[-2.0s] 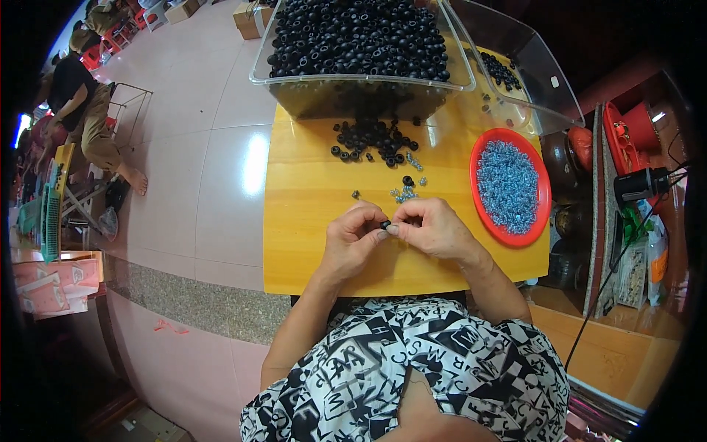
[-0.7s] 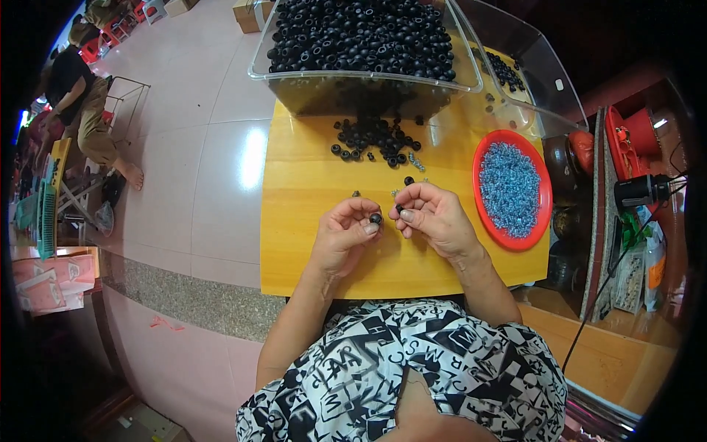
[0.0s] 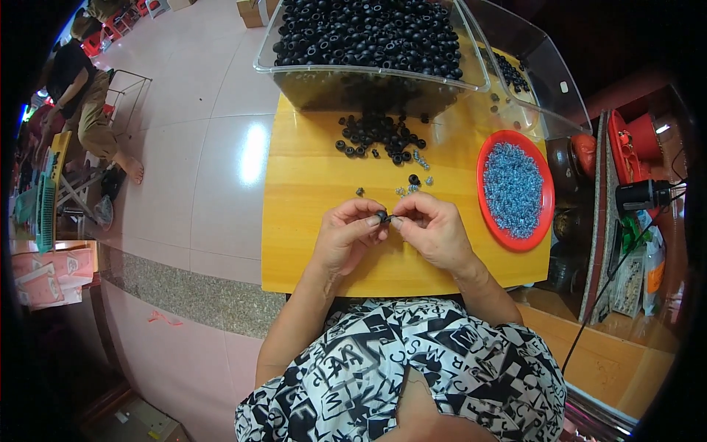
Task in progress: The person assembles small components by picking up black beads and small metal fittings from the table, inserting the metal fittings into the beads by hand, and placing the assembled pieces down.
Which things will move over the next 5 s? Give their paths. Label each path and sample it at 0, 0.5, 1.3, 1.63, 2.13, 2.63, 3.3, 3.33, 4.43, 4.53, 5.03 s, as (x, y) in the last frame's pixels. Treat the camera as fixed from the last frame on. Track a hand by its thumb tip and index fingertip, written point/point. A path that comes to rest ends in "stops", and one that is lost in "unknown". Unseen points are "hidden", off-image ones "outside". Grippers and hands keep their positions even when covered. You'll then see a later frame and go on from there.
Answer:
black hollow bead: (381, 217) (384, 219) (386, 228) (383, 228) (384, 210) (376, 205) (380, 210) (379, 210) (363, 206) (366, 206) (376, 213)
left hand: (376, 220)/(380, 208) (383, 224)/(385, 214) (386, 234)/(383, 229) (383, 234)/(381, 228) (383, 214)/(384, 209) (373, 210)/(374, 200) (377, 214)/(379, 203) (377, 214)/(379, 203) (359, 213)/(361, 199) (361, 214)/(362, 200) (371, 216)/(373, 204)
right hand: (396, 221)/(394, 216) (398, 222)/(398, 218) (392, 235)/(396, 227) (387, 239)/(391, 232) (380, 229)/(381, 224) (403, 205)/(393, 197) (397, 209)/(394, 207) (397, 209)/(394, 207) (382, 160)/(386, 158) (382, 160)/(386, 157) (402, 210)/(398, 205)

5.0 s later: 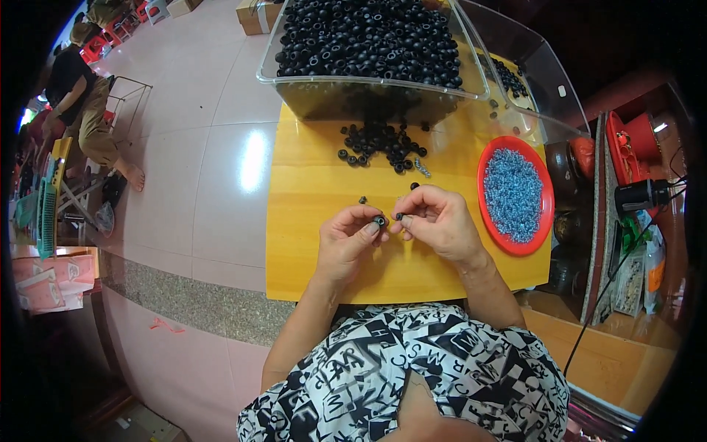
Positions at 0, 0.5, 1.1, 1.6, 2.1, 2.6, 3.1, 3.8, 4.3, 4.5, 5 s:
black hollow bead: (379, 221) (378, 220) (385, 224) (385, 229) (387, 231) (387, 227) (379, 220) (387, 234) (384, 225) (384, 222) hidden
small black plug: (399, 217) (398, 214) (394, 222) (391, 229) hidden hidden hidden hidden hidden hidden hidden
left hand: (374, 224)/(376, 213) (374, 226)/(376, 212) (381, 230)/(382, 216) (386, 235)/(386, 223) (387, 237)/(387, 228) (385, 234)/(385, 223) (374, 224)/(379, 214) (385, 240)/(385, 228) (386, 234)/(382, 220) (385, 232)/(383, 218) (387, 229)/(388, 203)
right hand: (405, 219)/(401, 214) (404, 218)/(401, 214) (399, 228)/(399, 219) (397, 228)/(395, 225) (393, 233)/(392, 227) (393, 231)/(392, 228) (398, 217)/(395, 232) (391, 225)/(386, 238) (396, 207)/(382, 234) (393, 206)/(378, 234) (363, 236)/(365, 233)

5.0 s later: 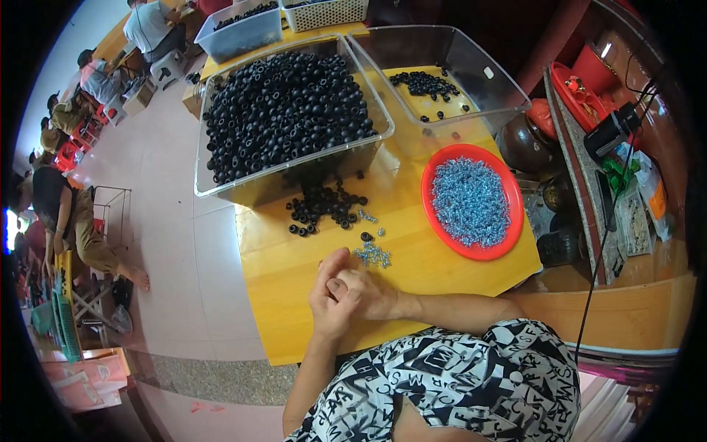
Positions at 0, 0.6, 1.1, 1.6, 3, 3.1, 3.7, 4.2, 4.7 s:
black hollow bead: hidden hidden (338, 271) (340, 275) (343, 286) (344, 287) (345, 282) (380, 216) hidden
left hand: (348, 282)/(344, 259) (342, 282)/(337, 259) (342, 277)/(341, 261) (342, 280)/(340, 261) (350, 287)/(343, 276) (350, 287)/(343, 276) (352, 288)/(342, 273) (351, 294)/(333, 272) (329, 281)/(316, 270)
right hand: (331, 294)/(335, 289) (335, 269)/(339, 287) (349, 248)/(340, 276) (350, 272)/(337, 273) (346, 274)/(343, 289) (346, 273)/(343, 289) (349, 262)/(346, 282) (382, 214)/(379, 220) (410, 164)/(414, 138)

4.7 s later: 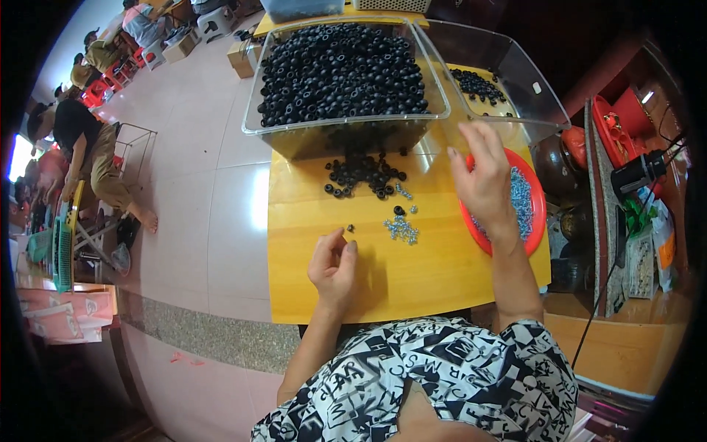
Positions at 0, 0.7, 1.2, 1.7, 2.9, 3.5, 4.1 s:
tangled metal springs: (405, 193) (404, 195) (402, 196) (390, 198) (388, 200) (396, 205) (391, 200)
left hand: (355, 247)/(346, 233) (353, 232)/(349, 218) (351, 198)/(345, 176) (386, 201)/(385, 197) (383, 201)/(387, 209) (392, 212)/(390, 204) (386, 204)/(389, 208)
right hand: (459, 149)/(468, 126) (404, 196)/(403, 185) (410, 196)/(405, 190) (412, 197)/(409, 189) (415, 192)/(414, 186) (402, 205)/(398, 205) (397, 205)/(394, 202)

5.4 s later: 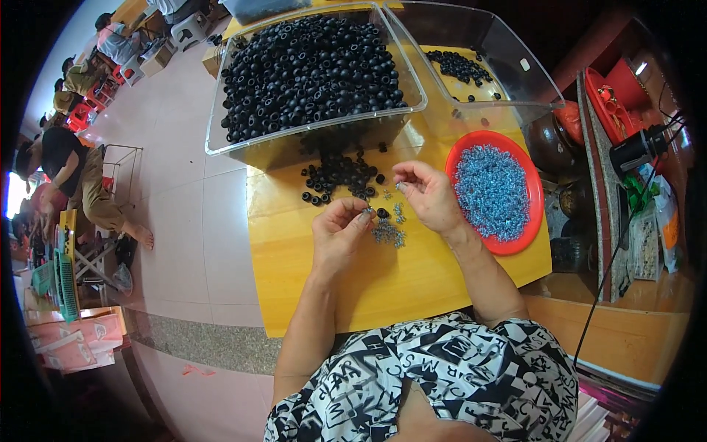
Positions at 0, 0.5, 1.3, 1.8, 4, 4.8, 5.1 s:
left hand: (369, 213)/(366, 207) (367, 212)/(367, 202) (375, 217)/(372, 218) (366, 218)/(368, 208) (365, 218)/(369, 211) (322, 221)/(320, 215) (354, 234)/(355, 225)
right hand: (399, 185)/(393, 170) (405, 178)/(404, 164) (385, 208)/(383, 203) (419, 192)/(417, 186) (421, 284)/(418, 280) (423, 204)/(424, 200) (418, 202)/(419, 199)

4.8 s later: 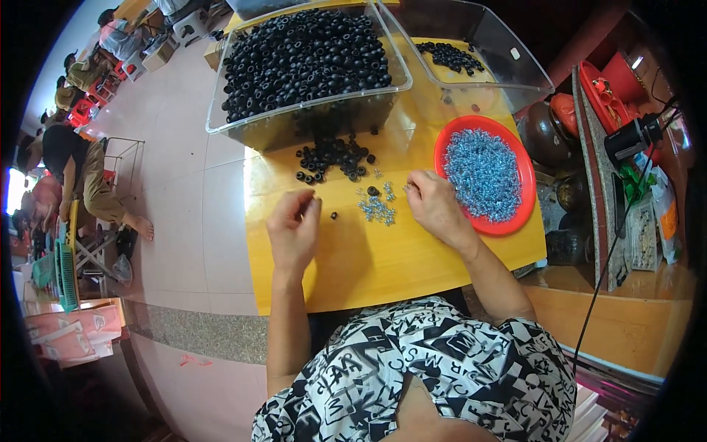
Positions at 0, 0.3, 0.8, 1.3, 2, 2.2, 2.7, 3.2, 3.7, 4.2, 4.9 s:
black hollow bead: (373, 191) (373, 191) (368, 188) (364, 179) stops
black hollow bead: hidden hidden hidden hidden (324, 199) (322, 206) (328, 211) (336, 212) (331, 227) (306, 214) (316, 218)
small metal spring: (407, 188) (406, 180) (395, 194) (395, 195) (400, 194) (386, 204) (336, 209) (340, 214) (322, 213) (305, 213) (316, 218)
left hand: (314, 199)/(311, 194) (345, 212)/(345, 204) (365, 195)/(364, 188) (344, 184)/(346, 173) (315, 201)/(319, 194) (317, 211)/(321, 195) (321, 216)/(326, 203) (334, 221)/(330, 204) (337, 234)/(332, 223) (304, 222)/(302, 211) (309, 222)/(310, 213)
right hand: (413, 184)/(414, 181) (408, 183)/(409, 180) (402, 194)/(404, 187) (400, 196)/(402, 191) (403, 198)/(401, 191) (390, 206)/(389, 200) (345, 215)/(340, 207) (348, 220)/(343, 212) (344, 230)/(332, 217) (395, 179)/(391, 171) (375, 175)/(372, 170)

